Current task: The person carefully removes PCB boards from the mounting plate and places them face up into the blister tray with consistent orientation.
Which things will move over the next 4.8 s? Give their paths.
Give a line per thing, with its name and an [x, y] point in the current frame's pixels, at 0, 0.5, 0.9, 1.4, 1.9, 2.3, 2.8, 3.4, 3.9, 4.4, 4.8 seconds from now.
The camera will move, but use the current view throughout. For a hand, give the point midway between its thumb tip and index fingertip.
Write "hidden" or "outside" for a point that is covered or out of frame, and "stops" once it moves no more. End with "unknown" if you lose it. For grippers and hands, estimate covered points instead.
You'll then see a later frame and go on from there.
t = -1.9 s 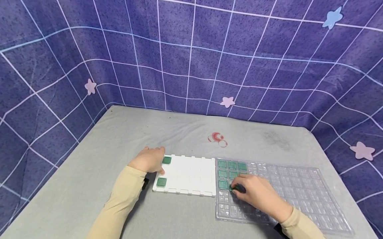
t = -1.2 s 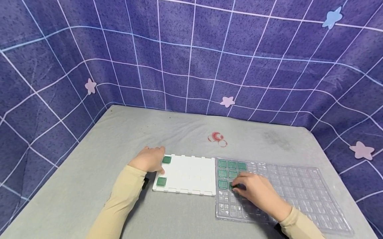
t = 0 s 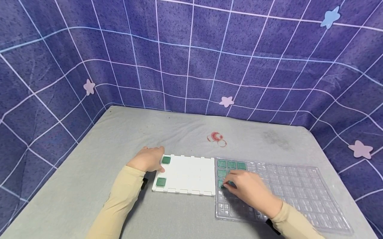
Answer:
right hand: [221, 185] [209, 183] [194, 181] [174, 183] [163, 184] [159, 185] [158, 181] [158, 182] [158, 181] [161, 181] [165, 180]

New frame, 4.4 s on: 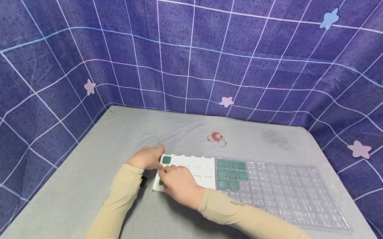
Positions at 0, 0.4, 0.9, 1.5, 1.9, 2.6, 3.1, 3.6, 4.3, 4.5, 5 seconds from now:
small green square PCB: [161, 182] [165, 181] [180, 181] [212, 181] [235, 185] [244, 189] [244, 187] [243, 186] [242, 185] [242, 185] hidden
right hand: [161, 181] [165, 179] [181, 182] [210, 183] [232, 187] [241, 191] [240, 189] [240, 189] [239, 188] [239, 188] [233, 185]

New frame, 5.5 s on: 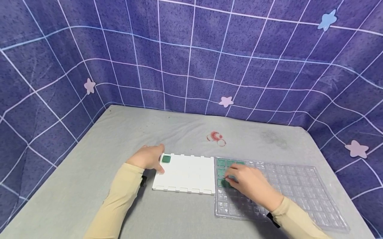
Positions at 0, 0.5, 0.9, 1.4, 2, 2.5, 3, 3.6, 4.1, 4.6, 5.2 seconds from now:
small green square PCB: [166, 159] [166, 159] [166, 159] [166, 159] [166, 159] [164, 160] [164, 161] [165, 160] [167, 161] [172, 162] [182, 167]
right hand: [222, 179] [212, 175] [200, 169] [184, 163] [166, 162] [162, 161] [162, 161] [163, 162] [166, 162] [172, 165] [182, 169]

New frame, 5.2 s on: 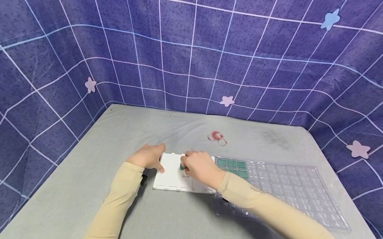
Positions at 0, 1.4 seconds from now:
small green square PCB: [183, 167] [226, 187]
right hand: [183, 168] [221, 187]

